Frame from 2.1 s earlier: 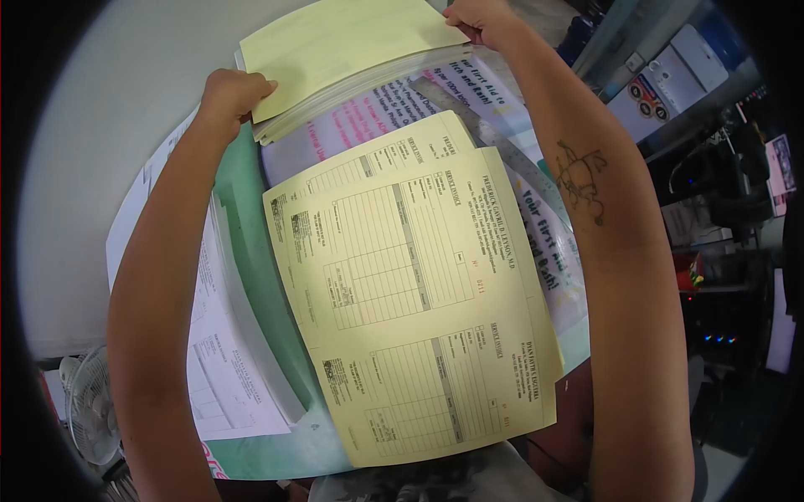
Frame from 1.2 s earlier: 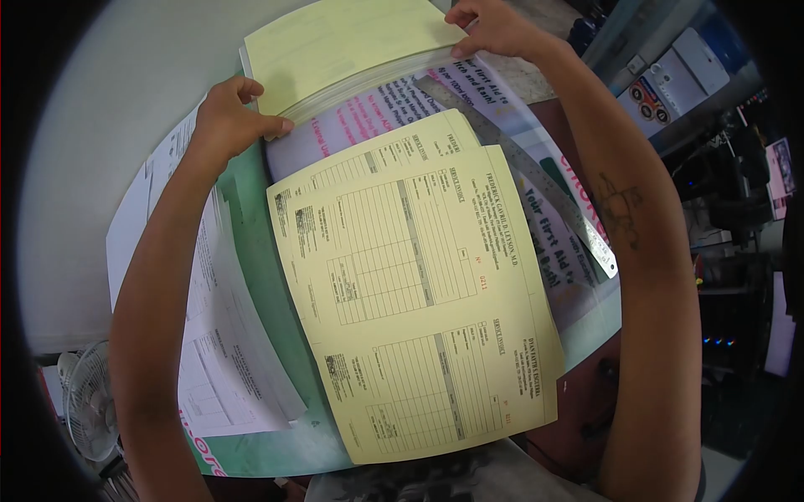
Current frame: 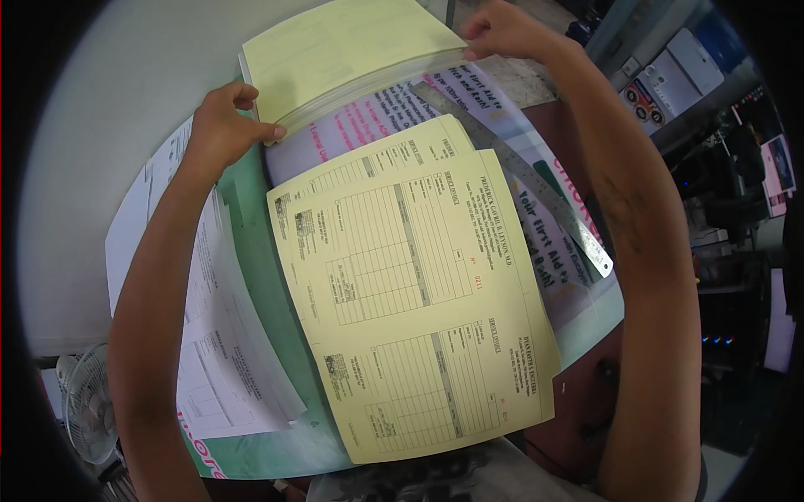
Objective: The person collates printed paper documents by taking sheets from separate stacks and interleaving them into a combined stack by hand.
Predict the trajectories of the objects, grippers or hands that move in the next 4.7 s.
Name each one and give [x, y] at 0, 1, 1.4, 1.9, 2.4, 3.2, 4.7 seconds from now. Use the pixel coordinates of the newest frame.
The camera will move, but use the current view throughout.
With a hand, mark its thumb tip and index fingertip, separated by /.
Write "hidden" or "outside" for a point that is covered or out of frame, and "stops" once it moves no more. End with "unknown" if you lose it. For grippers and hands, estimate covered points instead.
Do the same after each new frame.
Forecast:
metal ruler: [523, 158] [395, 17] [345, 39] [366, 49] stops
bunch of interleaved white and yellow forms: hidden hidden hidden hidden hidden [194, 357] [203, 388]
left hand: [276, 134]/[250, 95] [243, 449]/[219, 440] [244, 447]/[225, 442] [241, 445]/[224, 443] [232, 454]/[213, 452] [201, 432]/[199, 428] [179, 388]/[93, 280]
right hand: [471, 57]/[474, 43] [475, 74]/[461, 51] [381, 90]/[383, 69] [217, 169]/[225, 169] [263, 445]/[226, 413] [437, 471]/[416, 443] [446, 455]/[456, 412]

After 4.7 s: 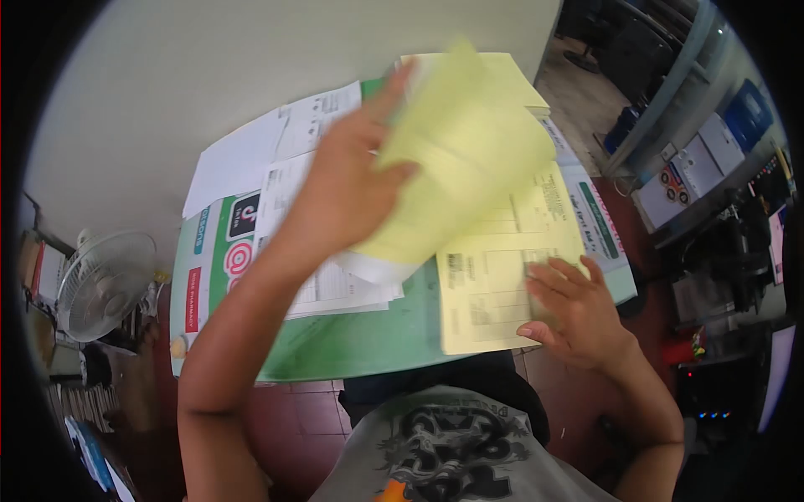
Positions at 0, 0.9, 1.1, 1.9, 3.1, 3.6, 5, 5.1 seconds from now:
bunch of interleaved white and yellow forms: [440, 169] [312, 225] [314, 217] [494, 214] [248, 98] [322, 202] [296, 203] [295, 206]
left hand: [411, 169]/[423, 88] [304, 296]/[315, 281] [279, 270]/[285, 264] [526, 296]/[517, 275] [208, 142]/[223, 100] [291, 271]/[319, 239] [267, 273]/[303, 229] [279, 283]/[313, 248]
right hand: [520, 334]/[535, 286] [377, 299]/[386, 273] [509, 339]/[500, 290] [556, 292]/[557, 280] [391, 309]/[394, 298] [389, 294]/[392, 294] [390, 288]/[388, 285] [375, 264]/[378, 268]

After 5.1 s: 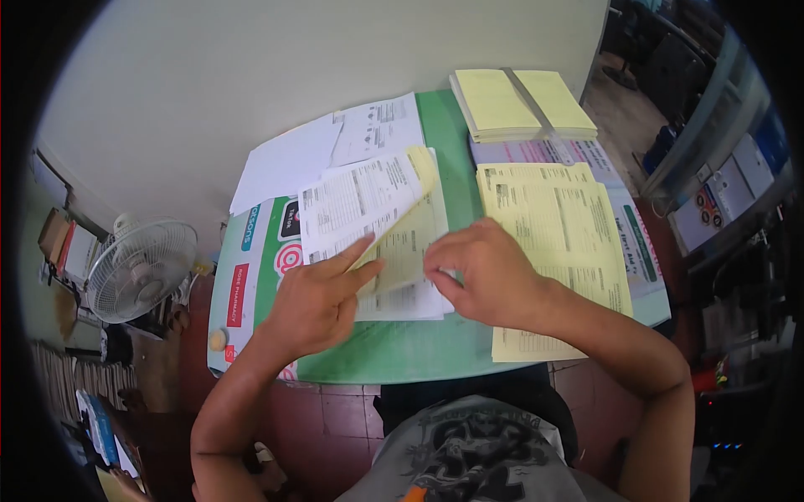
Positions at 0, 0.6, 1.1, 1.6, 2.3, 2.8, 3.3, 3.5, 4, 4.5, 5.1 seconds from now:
bunch of interleaved white and yellow forms: [364, 213] [380, 169] [381, 223] [357, 180] [555, 168] [349, 61] [384, 222] [371, 184] [575, 201] [561, 170] [376, 200]
left hand: [341, 287]/[380, 256] [345, 225]/[345, 221] [385, 307]/[379, 297] [312, 239]/[321, 208] [520, 158]/[523, 145] [291, 66]/[367, 30] [362, 280]/[372, 265] [326, 226]/[333, 213] [531, 266]/[565, 243] [537, 170]/[543, 149] [370, 294]/[380, 264]
right hand: [441, 275]/[444, 279] [599, 359]/[605, 346] [598, 348]/[603, 338] [636, 287]/[636, 280] [596, 193]/[600, 183] [477, 300]/[481, 298] [476, 265]/[474, 230] [584, 332]/[594, 311] [607, 330]/[615, 329] [608, 235]/[621, 230] [452, 308]/[455, 304]

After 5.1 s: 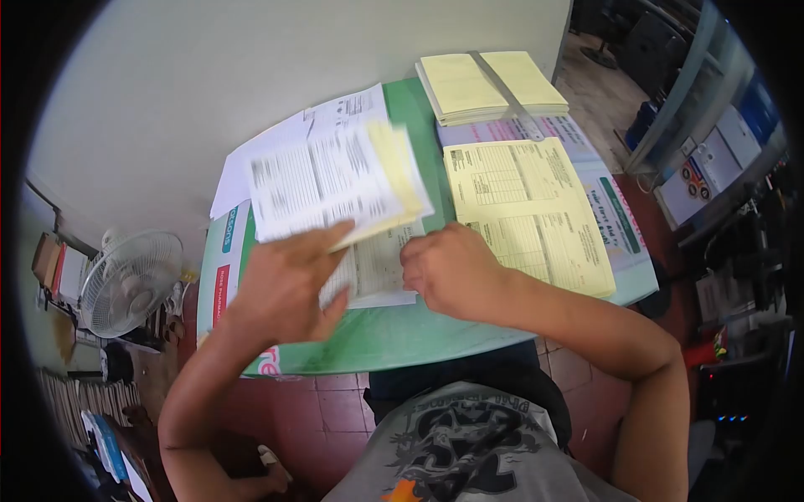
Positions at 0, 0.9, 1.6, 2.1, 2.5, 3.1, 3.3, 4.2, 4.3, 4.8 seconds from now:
bunch of interleaved white and yellow forms: [333, 188] [514, 121] [392, 100] [331, 214] [343, 201] [507, 185] [511, 191] [325, 176] [336, 211] [383, 148]
left hand: [334, 280]/[341, 250] [446, 201]/[542, 176] [348, 67]/[352, 2] [330, 292]/[346, 274] [307, 258]/[311, 248] [494, 246]/[519, 224] [526, 254]/[532, 242] [313, 257]/[326, 240] [329, 278]/[346, 259] [352, 208]/[356, 208]
right hand: [421, 290]/[423, 287] [600, 293]/[596, 290] [434, 287]/[427, 274] [413, 289]/[406, 279] [567, 307]/[562, 263] [599, 286]/[602, 280] [600, 246]/[602, 235] [411, 284]/[409, 284] [407, 273]/[405, 267] [585, 317]/[584, 296]

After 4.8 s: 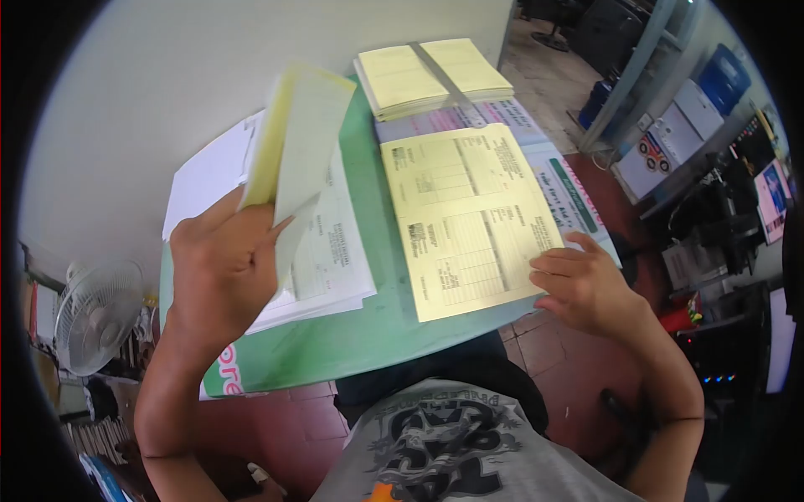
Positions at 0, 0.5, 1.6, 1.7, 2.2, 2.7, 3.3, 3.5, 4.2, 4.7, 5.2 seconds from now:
bunch of interleaved white and yellow forms: [299, 157] [449, 196] [258, 220] [266, 225] [283, 159] [451, 202] [248, 125] [165, 110] [262, 215] [448, 191] [442, 184]
left hand: [274, 223]/[277, 223] [469, 266]/[499, 239] [248, 282]/[256, 265] [262, 304]/[275, 280] [246, 229]/[272, 171] [484, 281]/[488, 261] [177, 102]/[178, 94] [135, 170]/[138, 118] [245, 274]/[249, 264] [437, 265]/[459, 235] [481, 246]/[477, 237]
right hand: [542, 305]/[538, 284] [551, 279]/[556, 268] [364, 303]/[362, 298] [358, 296]/[356, 289] [547, 304]/[541, 286] [557, 288]/[559, 281] [367, 296]/[355, 282] [366, 295]/[365, 289] [461, 264]/[448, 222] [550, 299]/[549, 291] [535, 223]/[544, 197]

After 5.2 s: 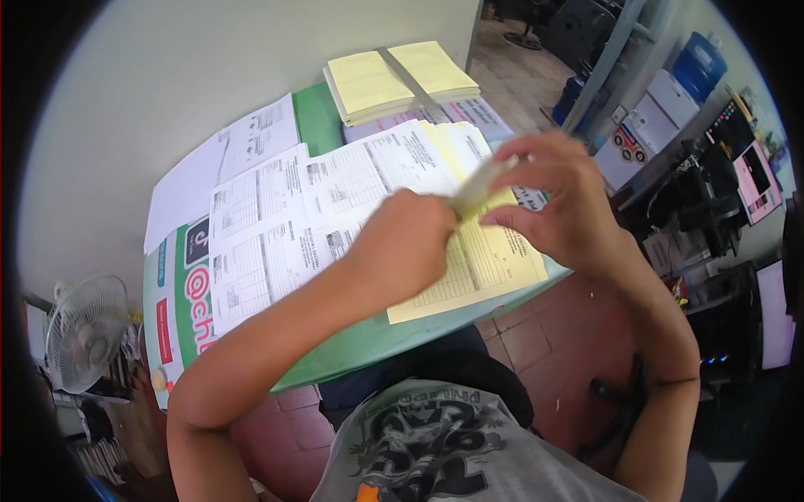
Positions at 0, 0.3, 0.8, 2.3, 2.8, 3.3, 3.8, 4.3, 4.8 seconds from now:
bunch of interleaved white and yellow forms: [402, 182] [263, 130] [242, 230] [245, 158] [417, 195] [311, 126] [218, 203] [246, 231] [336, 141]
left hand: [446, 241]/[442, 232] [220, 102]/[208, 58] [239, 293]/[246, 279] [232, 218]/[240, 181] [454, 276]/[457, 260] [280, 129]/[281, 104] [214, 277]/[227, 253] [237, 295]/[242, 279] [283, 219]/[349, 148]
right hand: [497, 213]/[502, 186] [351, 289]/[340, 271] [336, 303]/[331, 296] [520, 294]/[515, 280] [522, 270]/[526, 264] [376, 271]/[371, 253] [351, 304]/[344, 297] [337, 277]/[325, 246] [515, 300]/[516, 296]

